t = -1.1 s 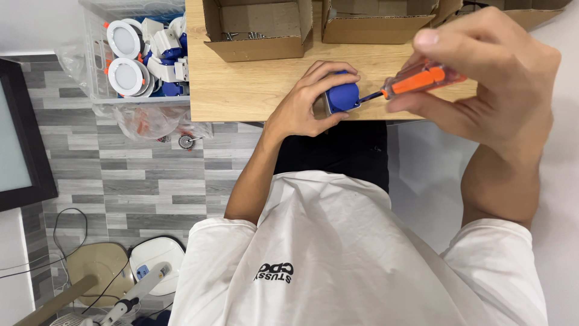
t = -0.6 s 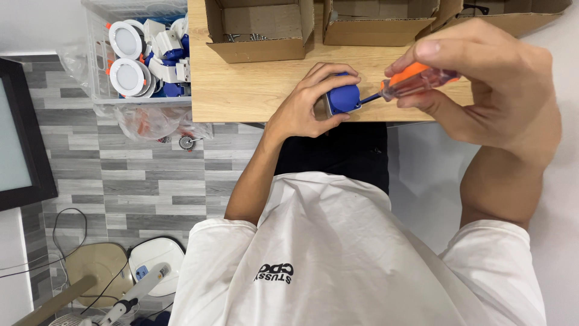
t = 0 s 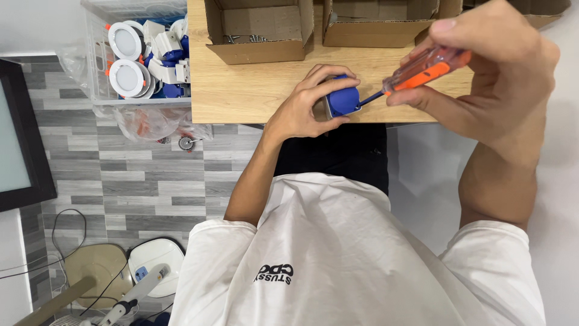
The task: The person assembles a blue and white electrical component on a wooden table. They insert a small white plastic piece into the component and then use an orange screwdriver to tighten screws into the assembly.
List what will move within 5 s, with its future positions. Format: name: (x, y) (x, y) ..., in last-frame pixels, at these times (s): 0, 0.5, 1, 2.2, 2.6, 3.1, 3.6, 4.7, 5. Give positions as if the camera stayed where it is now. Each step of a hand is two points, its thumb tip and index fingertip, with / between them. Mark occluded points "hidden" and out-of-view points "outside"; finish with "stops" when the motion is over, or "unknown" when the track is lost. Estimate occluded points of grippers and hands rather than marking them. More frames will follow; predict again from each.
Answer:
orange-handled screwdriver: (416, 76) (420, 69) (426, 68) (308, 27) (310, 26) (325, 19) (365, 15) (421, 22) (435, 38)
small silver screw: hidden hidden hidden hidden hidden hidden (270, 26) (291, 22) (301, 31)
left hand: (351, 119)/(358, 82) (353, 126)/(357, 82) (354, 123)/(358, 82) (353, 122)/(353, 86) (353, 123)/(354, 85) (353, 123)/(356, 84) (355, 126)/(358, 83) (300, 57)/(285, 39) (308, 43)/(290, 18)
right hand: (390, 97)/(444, 31) (385, 87)/(468, 19) (396, 79)/(480, 15) (307, 34)/(333, 10) (307, 33)/(332, 9) (324, 21)/outside (375, 16)/(420, 1) (452, 20)/(509, 16) (478, 41)/(532, 36)

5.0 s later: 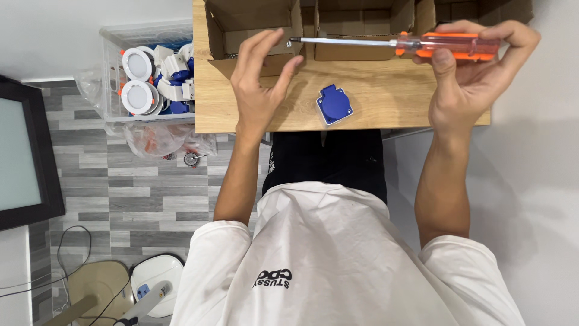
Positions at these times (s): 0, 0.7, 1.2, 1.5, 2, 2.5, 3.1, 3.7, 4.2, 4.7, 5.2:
orange-handled screwdriver: (405, 44) (412, 68) (410, 74) (407, 72) (400, 78) (399, 82) (388, 116) (324, 149) (322, 153) stops
small silver screw: (289, 43) (298, 63) (299, 71) (298, 72) (297, 79) (295, 85) hidden hidden hidden (341, 165) (342, 166)
left hand: (298, 56)/(281, 34) (306, 64)/(302, 55) (298, 75)/(294, 70) (295, 77)/(290, 76) (293, 82)/(288, 79) (293, 89)/(287, 86) (322, 134)/(313, 102) (337, 159)/(326, 123) (336, 168)/(310, 138) stops
right hand: (441, 44)/(486, 38) (447, 70)/(492, 66) (450, 75)/(491, 71) (443, 73)/(481, 67) (436, 77)/(472, 70) (432, 80)/(468, 72) (410, 110)/(438, 83) (384, 203)/(400, 176) (435, 320)/(439, 318) (437, 315)/(445, 318) (432, 321)/(429, 322)

